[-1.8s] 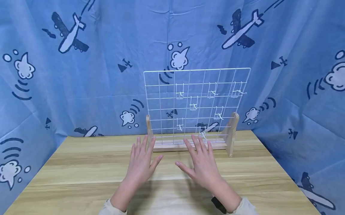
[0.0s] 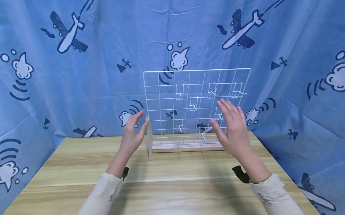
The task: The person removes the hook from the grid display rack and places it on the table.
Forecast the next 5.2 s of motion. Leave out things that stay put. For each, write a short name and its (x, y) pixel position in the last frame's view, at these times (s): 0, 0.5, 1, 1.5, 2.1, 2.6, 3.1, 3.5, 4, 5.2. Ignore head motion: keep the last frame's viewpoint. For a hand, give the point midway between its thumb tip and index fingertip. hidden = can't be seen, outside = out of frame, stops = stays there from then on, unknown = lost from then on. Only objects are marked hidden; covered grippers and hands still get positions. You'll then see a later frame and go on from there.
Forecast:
left hand: (152, 118) (149, 110) (153, 111) (155, 113) (155, 117) stops
right hand: (220, 111) (231, 100) (248, 87) (257, 87) (246, 91) (247, 91) (247, 91) (247, 90) (249, 88) (251, 97)

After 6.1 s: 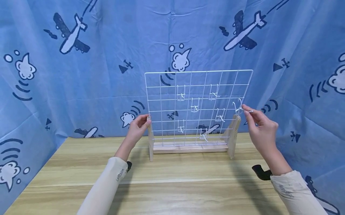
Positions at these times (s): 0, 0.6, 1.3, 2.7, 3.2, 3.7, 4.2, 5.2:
white wire hook: (239, 107) (235, 115) (230, 124) (221, 140) (219, 146) (217, 152) (218, 157) (218, 159)
right hand: (250, 111) (246, 119) (242, 129) (231, 145) (228, 150) (227, 156) (226, 160) (225, 165)

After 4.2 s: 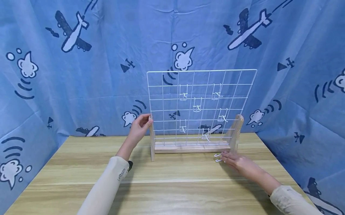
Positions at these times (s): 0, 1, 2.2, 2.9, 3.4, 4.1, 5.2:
right hand: (229, 160) (227, 166) (227, 169) (231, 155) (231, 138) (233, 124) (229, 118)

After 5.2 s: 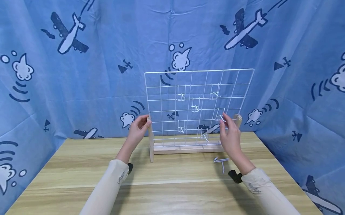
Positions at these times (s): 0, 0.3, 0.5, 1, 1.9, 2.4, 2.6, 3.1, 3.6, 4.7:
white wire hook: (220, 116) (221, 116) (221, 116) (222, 114) (222, 125) (222, 131) (220, 133) (217, 137) (212, 140) (207, 147)
right hand: (227, 117) (227, 117) (226, 117) (228, 116) (229, 127) (229, 134) (229, 136) (225, 140) (221, 142) (216, 152)

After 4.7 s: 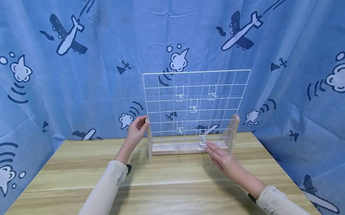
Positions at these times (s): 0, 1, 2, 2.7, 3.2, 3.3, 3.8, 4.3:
white wire hook: (205, 147) (201, 154) (202, 159) (204, 162) stops
right hand: (214, 152) (208, 159) (209, 163) (209, 170) (209, 171) (209, 171) (210, 172) (210, 164)

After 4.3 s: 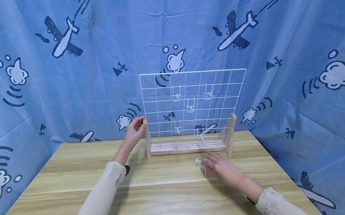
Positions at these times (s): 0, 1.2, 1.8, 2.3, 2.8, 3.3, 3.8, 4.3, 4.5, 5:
white wire hook: (201, 135) (201, 135) (201, 135) (200, 136) (199, 135) (201, 132) (200, 131) (196, 134) (195, 135) (192, 138)
right hand: (208, 164) (209, 139) (208, 139) (207, 138) (206, 136) (207, 134) (207, 133) (204, 136) (203, 137) (200, 140)

